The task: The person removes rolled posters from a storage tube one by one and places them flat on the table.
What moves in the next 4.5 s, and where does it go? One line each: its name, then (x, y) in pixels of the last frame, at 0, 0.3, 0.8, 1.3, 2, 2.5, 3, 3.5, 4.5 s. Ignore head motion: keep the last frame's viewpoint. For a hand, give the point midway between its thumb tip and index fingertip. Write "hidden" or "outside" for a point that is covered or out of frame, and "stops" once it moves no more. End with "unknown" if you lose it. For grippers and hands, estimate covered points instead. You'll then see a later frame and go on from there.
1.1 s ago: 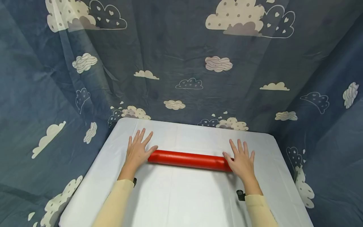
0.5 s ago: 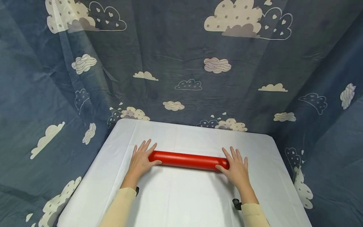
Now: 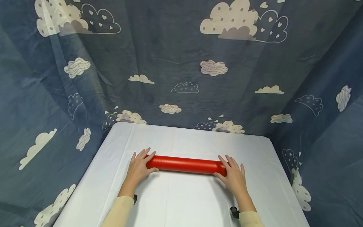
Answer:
left hand: (163, 160) (162, 161) (161, 161) (163, 163) (166, 167) stops
right hand: (222, 164) (221, 166) (221, 167) (222, 163) (223, 158) (224, 156) (224, 157) (213, 153) (181, 159)

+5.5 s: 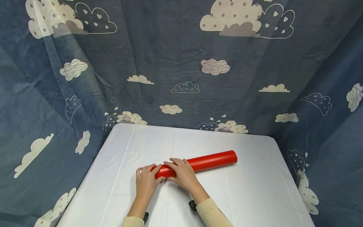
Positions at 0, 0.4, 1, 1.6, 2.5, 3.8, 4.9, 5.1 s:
red storage tube: (192, 165) (193, 166) (194, 166) (194, 165) (195, 165) (203, 162) (208, 162) (209, 161)
white rolled poster: hidden hidden (149, 173) (150, 173) (150, 175) (154, 176) (156, 176) (157, 176)
left hand: (168, 170) (168, 170) (159, 168) (158, 170) (157, 171) (156, 171) (153, 172) (153, 173)
right hand: (171, 169) (171, 170) (171, 170) (172, 171) (173, 171) (181, 169) (187, 168) (188, 168)

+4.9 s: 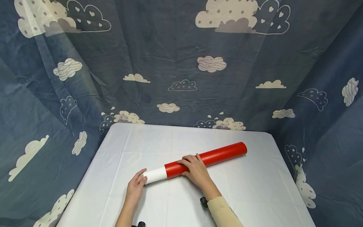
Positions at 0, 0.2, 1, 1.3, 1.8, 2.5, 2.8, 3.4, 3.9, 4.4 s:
red storage tube: (206, 160) (208, 159) (211, 158) (213, 157) (215, 158) (217, 157) (219, 157) (222, 157) (222, 156) (225, 156)
left hand: (151, 171) (151, 172) (150, 172) (149, 171) (147, 172) (144, 172) (144, 172) (141, 173) (137, 173) (132, 174)
right hand: (185, 166) (186, 166) (190, 165) (192, 164) (195, 164) (197, 163) (198, 163) (201, 163) (202, 162) (204, 162)

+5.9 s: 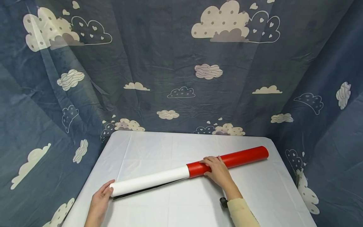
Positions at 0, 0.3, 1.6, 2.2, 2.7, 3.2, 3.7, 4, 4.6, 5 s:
red storage tube: (228, 161) hidden (232, 165) (233, 172) (234, 176) (234, 180) stops
white rolled poster: (150, 181) (148, 181) (151, 190) (156, 195) (159, 194) stops
left hand: (120, 182) (116, 182) (116, 175) (124, 172) (127, 169) stops

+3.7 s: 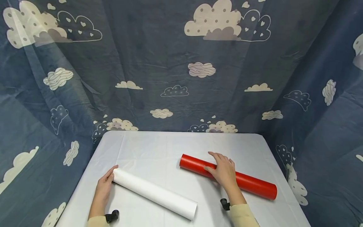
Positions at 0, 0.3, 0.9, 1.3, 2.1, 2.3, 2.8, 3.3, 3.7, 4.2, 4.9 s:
red storage tube: (227, 177) (227, 177) (227, 177) (226, 176) (223, 174) (219, 172) (208, 162) (198, 153) (191, 149) (188, 146) (186, 145)
right hand: (212, 159) (230, 160) (261, 178) (262, 185) (261, 184) (257, 180) (244, 166) (233, 155) (226, 150) (222, 146) (219, 144)

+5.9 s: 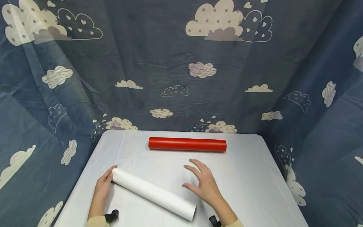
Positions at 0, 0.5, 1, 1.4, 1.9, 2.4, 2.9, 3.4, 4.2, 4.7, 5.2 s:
red storage tube: (187, 144) (187, 144) (187, 144) (187, 144) (187, 144) (187, 144) (187, 144) (188, 140) (188, 136) (188, 133) (188, 133)
white rolled poster: (153, 194) (153, 194) (154, 193) (160, 191) (166, 191) (167, 187) (173, 184) (176, 186) (186, 183) (187, 180) (187, 177)
left hand: (121, 169) (120, 169) (123, 164) (146, 175) (155, 181) (161, 181) (169, 185) (178, 188) (192, 186) (192, 182) (194, 180)
right hand: (189, 174) (181, 206) (184, 205) (191, 203) (201, 199) (205, 183) (198, 173) (194, 166) (196, 163) (198, 165) (199, 164)

